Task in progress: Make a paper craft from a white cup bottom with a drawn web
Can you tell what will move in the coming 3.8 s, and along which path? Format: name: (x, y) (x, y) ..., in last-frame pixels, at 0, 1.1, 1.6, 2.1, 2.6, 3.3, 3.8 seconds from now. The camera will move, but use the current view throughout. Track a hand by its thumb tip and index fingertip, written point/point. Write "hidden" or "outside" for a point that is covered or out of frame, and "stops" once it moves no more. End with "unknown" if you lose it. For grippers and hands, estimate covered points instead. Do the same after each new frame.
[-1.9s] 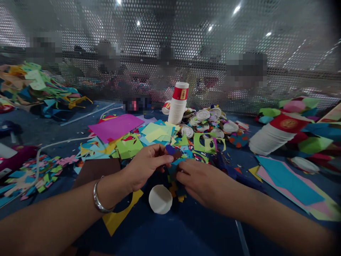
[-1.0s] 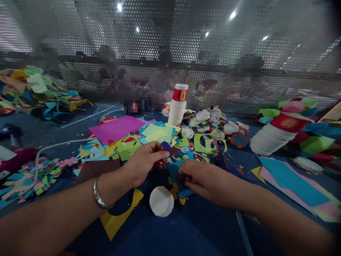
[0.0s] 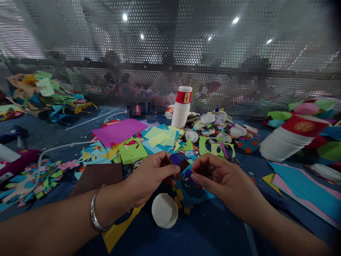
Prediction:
purple paper strip with brown tab: (180, 163) (183, 168) (184, 170) (185, 168) (189, 186) (190, 178) (187, 171)
left hand: (185, 167)/(179, 166) (190, 171)/(184, 169) (194, 175)/(186, 173) (190, 169)/(183, 168) (179, 185)/(193, 188) (190, 171)/(184, 177) (184, 170)/(178, 174)
right hand: (191, 174)/(193, 172) (191, 174)/(194, 172) (190, 175)/(193, 171) (192, 175)/(190, 165) (198, 172)/(193, 170) (195, 169)/(195, 168) (196, 166)/(195, 166)

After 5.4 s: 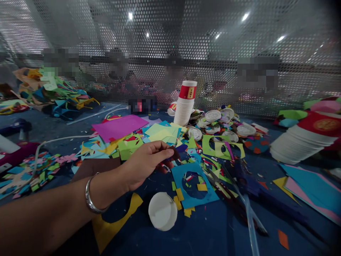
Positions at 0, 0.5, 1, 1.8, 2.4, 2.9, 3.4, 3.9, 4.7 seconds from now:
white paper cup bottom: (163, 211) (163, 211) (163, 211) (163, 211) (163, 211) (163, 207) (172, 200) (176, 204) (179, 192)
purple paper strip with brown tab: (178, 151) (179, 152) (183, 160) (188, 165) (191, 162) (180, 181) (174, 195) (175, 197) (175, 186)
left hand: (177, 151)/(173, 156) (178, 151)/(175, 156) (182, 162)/(179, 162) (170, 144)/(168, 151) (167, 171)/(167, 161) (163, 233)/(179, 170) (169, 223)/(182, 187) (171, 235)/(186, 191) (174, 215)/(188, 179)

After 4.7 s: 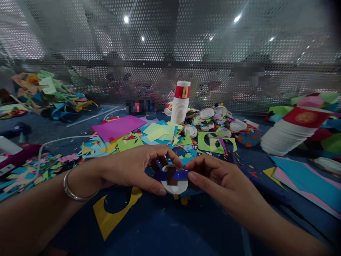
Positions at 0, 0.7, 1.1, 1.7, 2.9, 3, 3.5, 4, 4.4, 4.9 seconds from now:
white paper cup bottom: (174, 181) (174, 176) (176, 176) (177, 176) (176, 176) (176, 176) (176, 175) (177, 174) (186, 217) (180, 204)
purple paper strip with brown tab: (172, 176) (172, 174) (172, 174) (173, 174) (172, 174) (172, 174) (172, 174) (173, 173) (181, 211) (176, 202)
left hand: (170, 199)/(183, 169) (171, 195)/(181, 164) (171, 193)/(182, 161) (174, 193)/(185, 166) (173, 192)/(184, 163) (173, 191)/(184, 163) (171, 190)/(182, 170) (174, 190)/(178, 176) (182, 235)/(184, 218) (171, 229)/(181, 206)
right hand: (188, 172)/(186, 173) (187, 170)/(186, 173) (187, 170)/(186, 170) (188, 172)/(188, 172) (187, 170)/(188, 179) (186, 170)/(189, 180) (186, 169)/(191, 181) (199, 155)/(199, 158) (202, 153)/(204, 153) (201, 154)/(201, 155)

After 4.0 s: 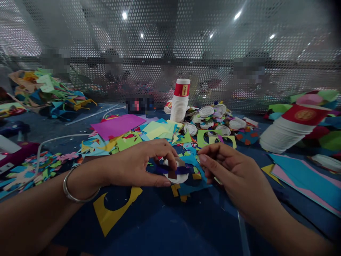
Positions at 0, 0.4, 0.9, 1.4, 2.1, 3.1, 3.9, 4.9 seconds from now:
white paper cup bottom: (176, 171) (185, 213) (179, 201) (179, 200) (179, 200) (179, 200) hidden (180, 169)
purple paper strip with brown tab: (173, 171) (180, 208) (176, 199) (176, 200) (176, 200) (176, 200) hidden hidden
light green paper sheet: (159, 130) (159, 130) (159, 130) (159, 130) (160, 136) (201, 148) (189, 212) (189, 185)
left hand: (173, 188)/(177, 173) (182, 231)/(184, 214) (171, 225)/(181, 202) (150, 136)/(151, 129) (151, 136)/(149, 131) (171, 143)/(170, 142) (177, 232)/(185, 223) (176, 161)/(170, 163)
right hand: (198, 153)/(198, 155) (202, 151)/(203, 151) (200, 152)/(201, 152) (197, 155)/(197, 158) (194, 159)/(194, 161) (197, 156)/(194, 154) (198, 183)/(183, 182) (188, 177)/(184, 172)

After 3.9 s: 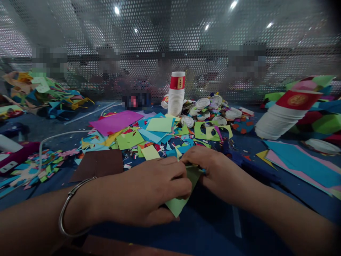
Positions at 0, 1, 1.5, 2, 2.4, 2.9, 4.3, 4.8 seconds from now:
white paper cup bottom: hidden (176, 156) (176, 158) (175, 154) (174, 158) hidden (159, 139) (158, 137)
purple paper strip with brown tab: hidden hidden (164, 168) (164, 166) (162, 169) hidden (147, 150) (146, 147)
light green paper sheet: (184, 191) (177, 160) (176, 165) (175, 161) (173, 164) hidden (155, 144) (153, 142)
small yellow paper square: hidden (174, 222) (174, 222) (174, 222) (174, 222) (174, 222) (170, 220) (175, 210)
left hand: (175, 212)/(182, 204) (172, 148)/(167, 152) (177, 155)/(176, 158) (175, 152)/(172, 155) (175, 153)/(175, 157) unknown
right hand: (195, 170)/(181, 170) (184, 163)/(181, 160) (183, 166)/(180, 163) (183, 159)/(183, 158) (183, 158)/(181, 155) (191, 203)/(183, 198) (181, 215)/(174, 225) (181, 199)/(175, 201)

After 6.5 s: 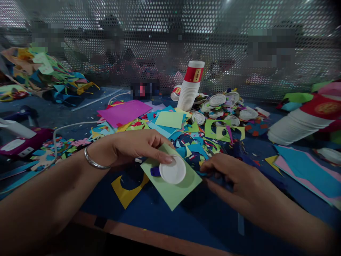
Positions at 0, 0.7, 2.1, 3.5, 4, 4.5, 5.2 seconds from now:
white paper cup bottom: (173, 169) (176, 198) (175, 196) (180, 205) (181, 210) (181, 207) (183, 207)
purple paper strip with brown tab: (156, 171) (159, 197) hidden hidden hidden hidden hidden
light green paper sheet: (172, 178) (179, 218) stops
left hand: (175, 163)/(181, 165) (179, 188)/(187, 161) (172, 212)/(175, 193) (177, 221)/(180, 200) (176, 228)/(179, 203) (176, 220)/(179, 201) (179, 219)/(175, 208)
right hand: (208, 177)/(202, 175) (223, 214)/(217, 213) (217, 220)/(207, 216) (219, 220)/(207, 219) (221, 220)/(206, 217) (223, 223)/(211, 220) (260, 177)/(259, 164)

